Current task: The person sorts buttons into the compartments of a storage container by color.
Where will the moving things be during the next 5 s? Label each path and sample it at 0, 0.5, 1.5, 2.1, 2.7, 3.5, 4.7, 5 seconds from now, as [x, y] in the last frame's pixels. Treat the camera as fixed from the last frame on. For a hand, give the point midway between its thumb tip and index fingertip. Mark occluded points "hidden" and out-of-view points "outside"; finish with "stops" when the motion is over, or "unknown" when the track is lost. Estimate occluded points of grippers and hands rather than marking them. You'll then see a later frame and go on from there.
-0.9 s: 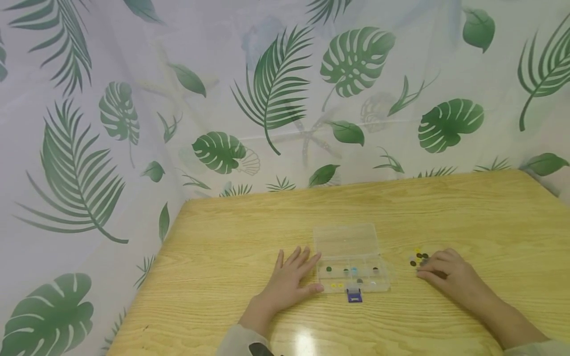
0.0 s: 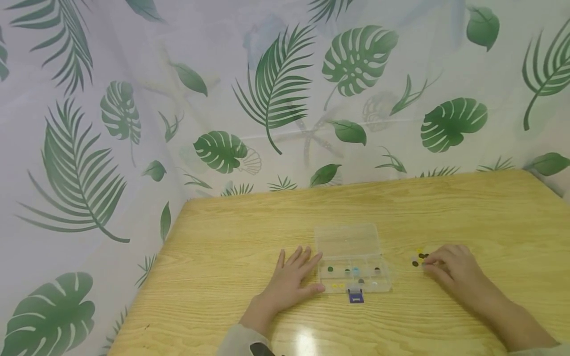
light blue button: [424, 264] [426, 259] [385, 255] [361, 257] [358, 265] stops
right hand: [419, 260] [422, 255] [386, 249] [365, 250] [364, 250] [383, 247] [424, 252] [424, 255]

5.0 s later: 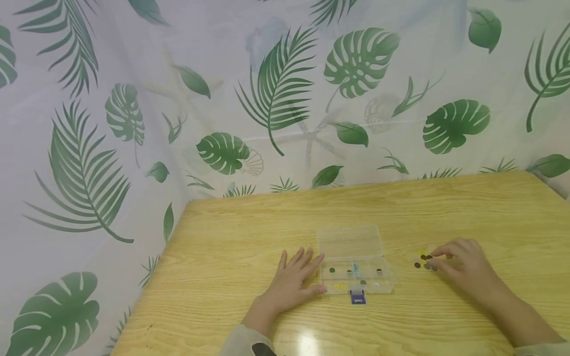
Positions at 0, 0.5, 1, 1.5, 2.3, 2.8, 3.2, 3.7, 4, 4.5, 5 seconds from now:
dark brown button: [418, 265] [418, 265] [416, 266] [416, 267] [417, 265] [418, 262] [414, 258] [396, 254] [384, 256] [376, 259] [373, 268]
right hand: [426, 256] [417, 261] [416, 263] [415, 264] [412, 261] [414, 258] [412, 254] [395, 251] [385, 252] [378, 253] [383, 252]

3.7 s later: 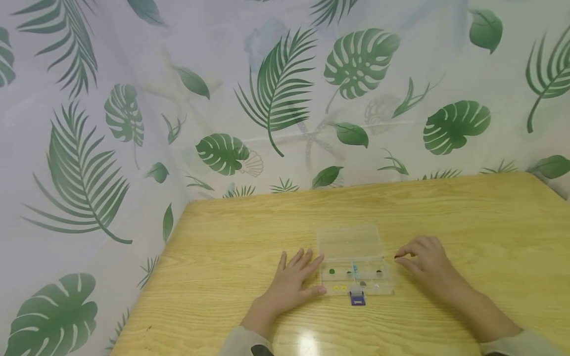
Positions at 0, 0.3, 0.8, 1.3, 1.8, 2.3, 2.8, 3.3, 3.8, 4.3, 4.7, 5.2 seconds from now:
dark brown button: [396, 256] [384, 258] [376, 261] [373, 270] stops
right hand: [395, 253] [385, 254] [377, 255] [382, 254] [396, 255] [412, 260] [430, 261] [430, 266] stops

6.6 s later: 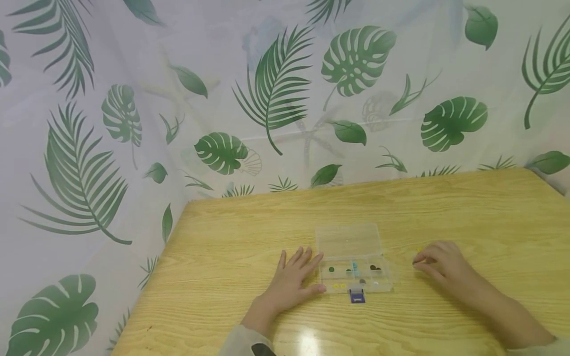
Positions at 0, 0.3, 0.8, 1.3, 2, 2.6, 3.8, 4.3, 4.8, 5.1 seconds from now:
grey button: [414, 262] [402, 261] [379, 263] [368, 270] [364, 280] stops
right hand: [411, 258] [398, 256] [379, 256] [369, 261] [375, 260] [394, 255] [422, 261] stops

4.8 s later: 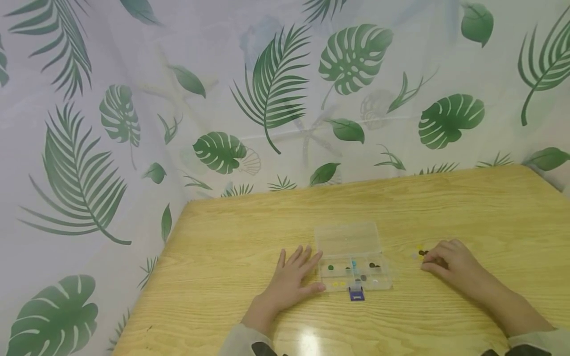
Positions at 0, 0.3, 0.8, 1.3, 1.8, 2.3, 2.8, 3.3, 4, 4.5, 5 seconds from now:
grey button: [423, 263] [423, 261] [421, 257] [411, 252] [375, 257] [362, 266] [366, 280] stops
right hand: [418, 260] [418, 259] [417, 253] [405, 248] [379, 253] [366, 259] [366, 261] [378, 255] [408, 247] stops

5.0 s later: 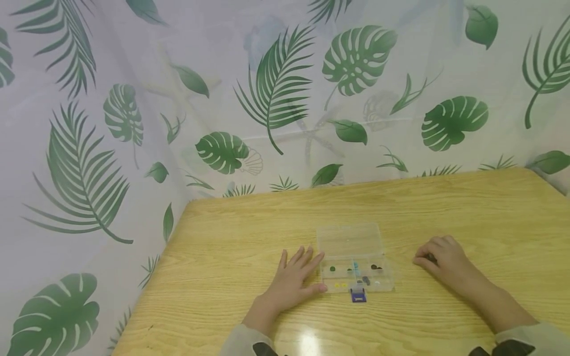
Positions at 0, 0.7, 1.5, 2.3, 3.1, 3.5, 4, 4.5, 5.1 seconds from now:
white button: [414, 259] [415, 257] [406, 259] [385, 273] [380, 282] stops
right hand: [411, 253] [410, 252] [405, 253] [388, 266] [389, 262] [400, 254] [410, 253] [414, 252] [417, 256]

